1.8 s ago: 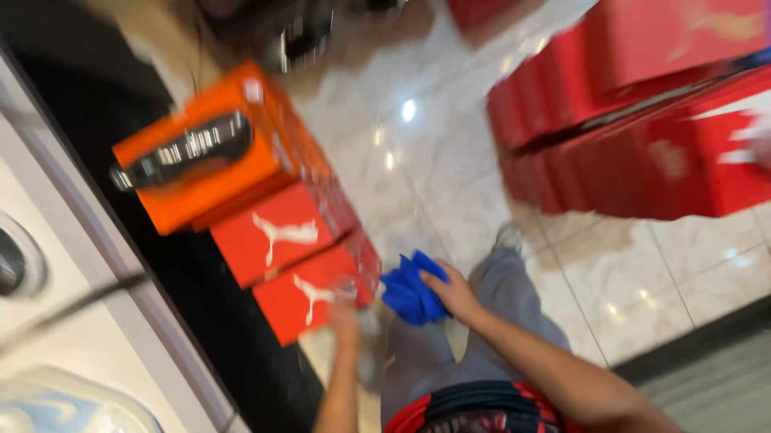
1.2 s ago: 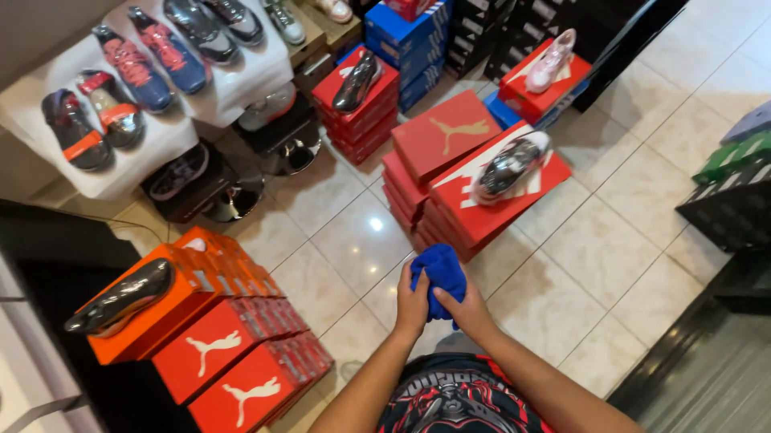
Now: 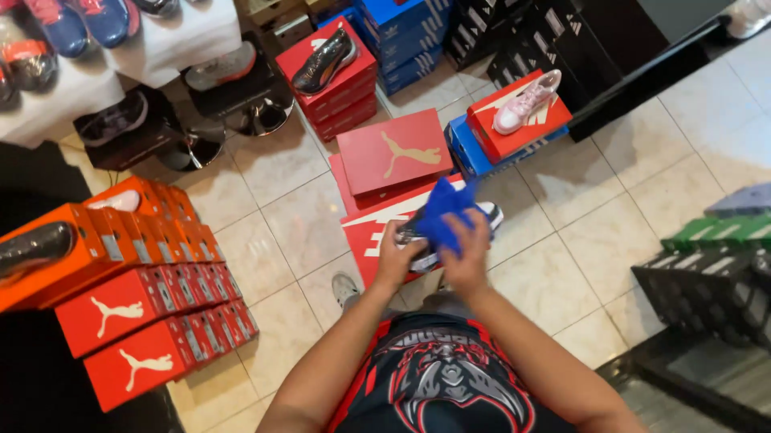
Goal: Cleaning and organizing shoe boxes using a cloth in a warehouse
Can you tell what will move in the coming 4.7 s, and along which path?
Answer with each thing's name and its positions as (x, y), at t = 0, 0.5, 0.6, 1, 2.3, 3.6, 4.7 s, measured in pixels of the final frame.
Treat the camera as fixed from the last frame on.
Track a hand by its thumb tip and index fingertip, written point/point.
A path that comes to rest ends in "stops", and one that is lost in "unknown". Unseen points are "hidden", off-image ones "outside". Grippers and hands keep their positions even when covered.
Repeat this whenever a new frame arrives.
blue cleaning cloth: (446, 214) (394, 236) (414, 204) (381, 199) (382, 231) (380, 217) (410, 261)
black and white Nike sneaker: (448, 231) (430, 201) (404, 229) (358, 251) (372, 193) (437, 191) (375, 244)
left hand: (422, 242)/(411, 227) (401, 248)/(381, 239) (395, 253)/(376, 242) (370, 298)/(328, 250) (299, 251)/(323, 218) (387, 322)/(364, 236) (315, 306)/(260, 267)
right hand: (442, 249)/(447, 224) (417, 283)/(402, 258) (440, 238)/(427, 211) (402, 238)/(394, 196) (405, 288)/(403, 265) (469, 191)/(412, 183) (417, 299)/(416, 278)

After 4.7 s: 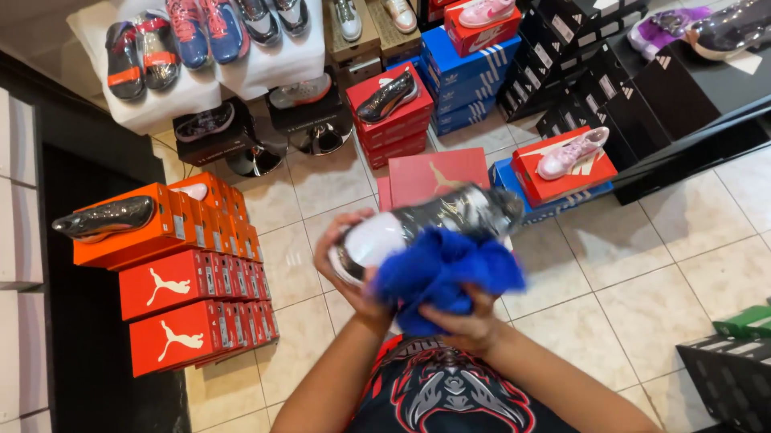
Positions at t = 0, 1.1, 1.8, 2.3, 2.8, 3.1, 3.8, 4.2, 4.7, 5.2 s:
blue cleaning cloth: (443, 274) (505, 234) (490, 168) (496, 199) (438, 258) (463, 209) (432, 218) (512, 211) (523, 280) (399, 340)
black and white Nike sneaker: (424, 229) (462, 217) (445, 172) (440, 182) (434, 183) stops
left hand: (368, 268)/(327, 232) (464, 247)/(437, 203) (422, 195)/(440, 161) (427, 200)/(430, 168) (407, 258)/(391, 248) (411, 254)/(391, 249) (409, 250)/(392, 247) (405, 253)/(389, 253) (411, 249)/(395, 249) (406, 258)/(388, 250)
right hand: (444, 311)/(447, 291) (484, 261)/(492, 229) (482, 160)/(502, 154) (485, 226)/(507, 195) (451, 298)/(431, 268) (445, 229)/(451, 208) (430, 238)/(427, 218) (506, 211)/(506, 207) (516, 278)/(524, 274) (400, 337)/(395, 327)

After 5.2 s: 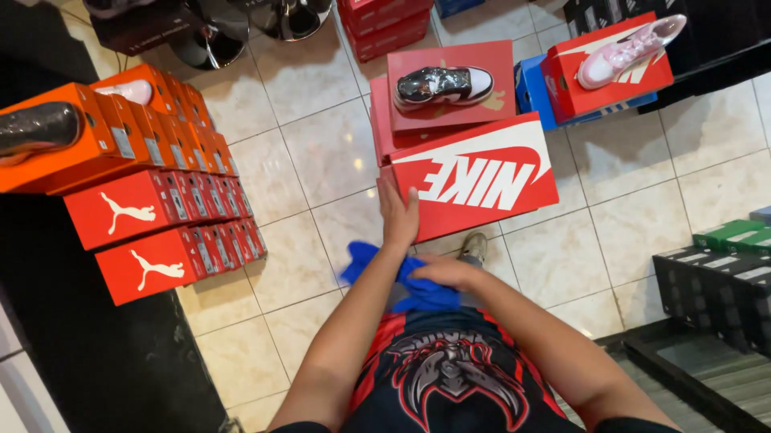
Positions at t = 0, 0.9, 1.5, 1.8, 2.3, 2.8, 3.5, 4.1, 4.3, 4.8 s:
blue cleaning cloth: (404, 279) (384, 176) (371, 199) (495, 209) (497, 232) (510, 209) (552, 313) (547, 201) (559, 197) (554, 197)
red Nike shoe box: (472, 178) (469, 178) (499, 190) (504, 197) (485, 207) (483, 204) (491, 205) (473, 168) (480, 167) (481, 167)
left hand: (413, 188)/(389, 175) (380, 180)/(381, 164) (368, 205)/(365, 185) (484, 254)/(499, 189) (438, 252)/(437, 253) (435, 264)/(415, 246) (410, 248)/(417, 233) (424, 174)/(406, 161) (407, 145)/(388, 140) (444, 99)/(443, 61)
right hand: (405, 277)/(398, 263) (470, 180)/(470, 123) (529, 214)/(526, 179) (486, 253)/(477, 215) (503, 249)/(501, 222) (501, 247)/(494, 222) (589, 306)/(560, 287) (535, 172)/(545, 182) (538, 167)/(547, 175) (538, 163)/(546, 166)

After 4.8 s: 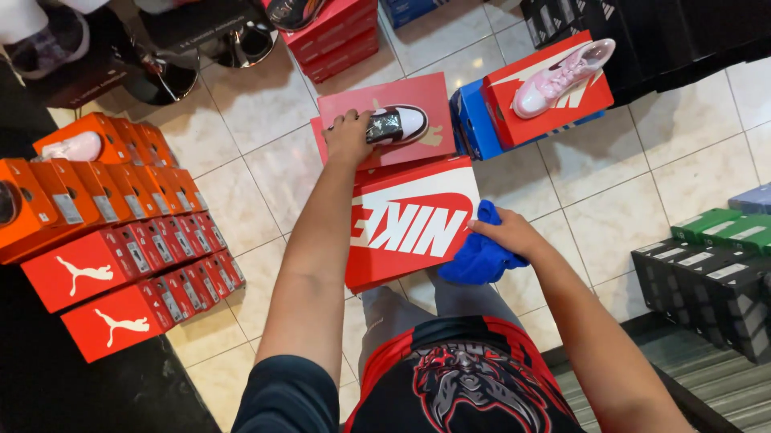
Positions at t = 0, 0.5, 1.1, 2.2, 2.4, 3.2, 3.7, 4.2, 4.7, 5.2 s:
blue cleaning cloth: (482, 253) (462, 207) (522, 285) (385, 344) (304, 405) (108, 388) (103, 346) (101, 352) (128, 364) (82, 388)
black and white Nike sneaker: (385, 125) (394, 148) (410, 215) (298, 328) (225, 394) (74, 370) (76, 333) (71, 338) (78, 327) (78, 327)
red Nike shoe box: (410, 225) (410, 225) (410, 225) (310, 312) (241, 374) (88, 357) (87, 323) (76, 332) (81, 327) (89, 322)
left hand: (376, 146)/(370, 109) (376, 188)/(369, 144) (399, 244)/(398, 203) (232, 357)/(233, 329) (163, 425)/(170, 394) (25, 387)/(39, 368) (39, 343)/(48, 327) (27, 353)/(33, 338) (24, 350)/(31, 342) (51, 380)/(45, 353)
right hand: (460, 224)/(476, 217) (467, 181)/(482, 145) (484, 242)/(494, 221) (336, 317)/(360, 288) (249, 392)/(284, 353) (64, 366)/(109, 337) (73, 323)/(113, 303) (67, 326)/(116, 301) (105, 345)/(128, 331) (68, 374)/(83, 359)

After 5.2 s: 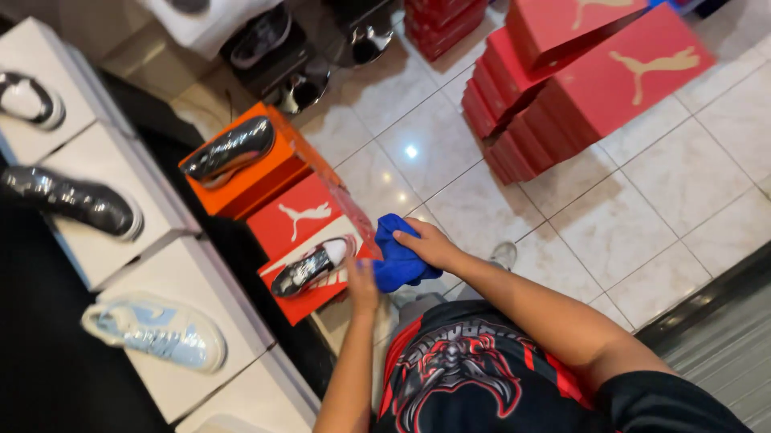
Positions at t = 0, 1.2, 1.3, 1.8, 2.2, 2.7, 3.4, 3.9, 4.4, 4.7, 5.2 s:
blue cleaning cloth: (400, 254) (684, 32) (661, 21) (665, 47) (588, 58) (577, 67) (607, 45) (663, 49) (616, 142) (594, 189) (566, 139)
dark red Puma box with gold logo: (638, 70) (638, 70) (638, 70) (638, 70) (638, 70) (638, 70) (622, 77) (625, 75) (619, 73) (641, 59) (629, 69)
left hand: (362, 260)/(345, 241) (581, 80)/(550, 82) (574, 82)/(545, 84) (563, 99)/(542, 99) (568, 103)/(538, 107) (572, 103)/(538, 110) (568, 98)/(537, 102) (569, 90)/(540, 98) (568, 93)/(538, 100) (598, 103)/(557, 105) (556, 127)/(541, 117)
right hand: (393, 233)/(392, 230) (686, 52)/(705, 17) (659, 40)/(674, 6) (639, 89)/(625, 67) (567, 85)/(555, 70) (535, 78)/(545, 83) (597, 73)/(586, 54) (664, 44)/(653, 39) (606, 153)/(609, 141) (617, 182)/(601, 173) (662, 72)/(673, 21)

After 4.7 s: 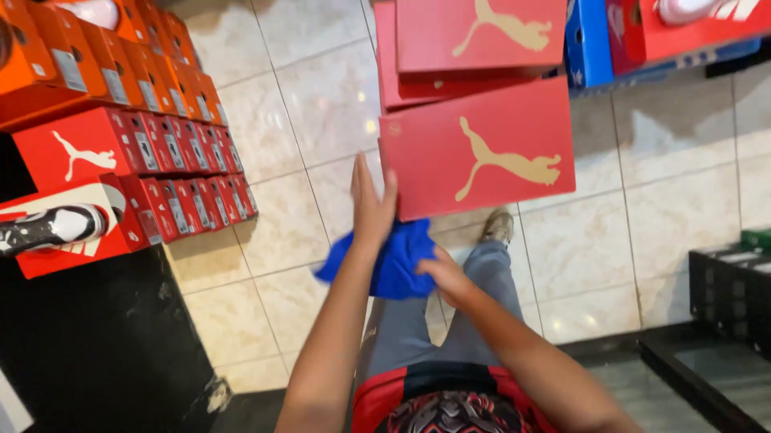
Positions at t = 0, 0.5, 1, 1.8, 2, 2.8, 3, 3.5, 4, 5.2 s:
blue cleaning cloth: (392, 262) (388, 194) (387, 197) (441, 276) (500, 283) (529, 231) (446, 276) (465, 290) (657, 200) (400, 354)
dark red Puma box with gold logo: (478, 148) (479, 147) (479, 154) (496, 201) (500, 199) (481, 195) (489, 200) (496, 194) (485, 150) (303, 324)
left hand: (401, 182)/(371, 157) (382, 176)/(374, 154) (382, 171)/(377, 162) (440, 271)/(432, 240) (460, 265)/(464, 246) (409, 252)/(402, 236) (412, 251)/(410, 237) (417, 249)/(417, 240) (392, 175)/(390, 188) (233, 346)/(231, 329)
right hand: (415, 267)/(414, 246) (499, 174)/(546, 113) (501, 172)/(544, 113) (567, 280)/(580, 214) (510, 276)/(505, 232) (538, 242)/(519, 206) (471, 286)/(438, 264) (505, 288)/(464, 266) (600, 153)/(604, 147) (359, 338)/(385, 310)

